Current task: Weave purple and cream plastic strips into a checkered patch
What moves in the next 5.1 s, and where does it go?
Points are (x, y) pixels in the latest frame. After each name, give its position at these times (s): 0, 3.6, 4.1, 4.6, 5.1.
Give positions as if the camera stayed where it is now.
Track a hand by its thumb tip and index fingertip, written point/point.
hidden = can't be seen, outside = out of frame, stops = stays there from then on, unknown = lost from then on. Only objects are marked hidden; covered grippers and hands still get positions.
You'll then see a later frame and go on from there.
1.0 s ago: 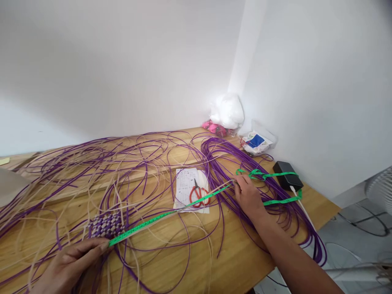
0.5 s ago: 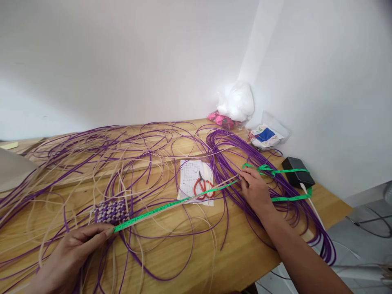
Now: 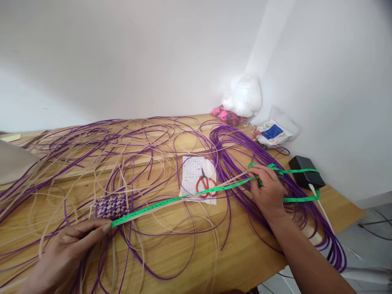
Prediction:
green measuring tape: (239, 183) (253, 151) (251, 167) stops
cream plastic strips: (217, 187) (204, 204) (179, 205) (203, 201) (217, 194)
left hand: (110, 229)/(111, 225) (123, 223)/(129, 227) (147, 217)/(154, 219) (147, 220)/(148, 232) (151, 225)/(149, 234)
right hand: (253, 174)/(248, 171) (264, 147)/(260, 147) (191, 201)/(184, 189) (154, 219)/(148, 222) (167, 212)/(162, 208)

